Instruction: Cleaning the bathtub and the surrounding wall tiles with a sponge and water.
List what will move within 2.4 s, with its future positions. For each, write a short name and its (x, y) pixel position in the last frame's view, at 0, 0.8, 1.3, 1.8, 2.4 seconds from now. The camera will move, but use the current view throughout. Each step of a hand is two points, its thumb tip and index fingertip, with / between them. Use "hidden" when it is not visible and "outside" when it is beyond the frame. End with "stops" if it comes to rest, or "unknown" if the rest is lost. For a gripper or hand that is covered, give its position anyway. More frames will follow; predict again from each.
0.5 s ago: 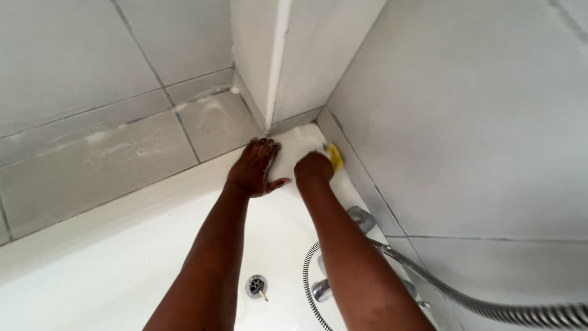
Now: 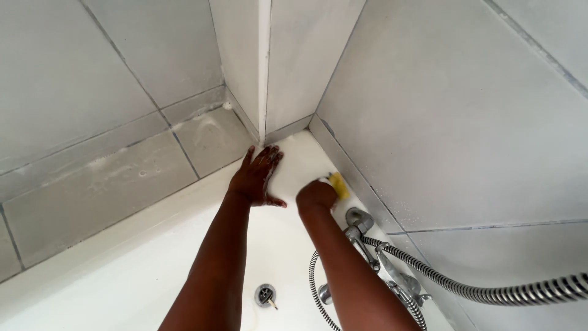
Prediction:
yellow sponge: (337, 186) (297, 142) (312, 132) (347, 168) (327, 164)
left hand: (285, 210)/(280, 151) (294, 213)/(278, 157) (294, 215)/(277, 162) (294, 209)/(280, 156) (284, 171)/(286, 152)
right hand: (317, 201)/(325, 198) (298, 175)/(304, 156) (301, 146)/(311, 124) (306, 148)/(311, 128) (301, 170)/(303, 156)

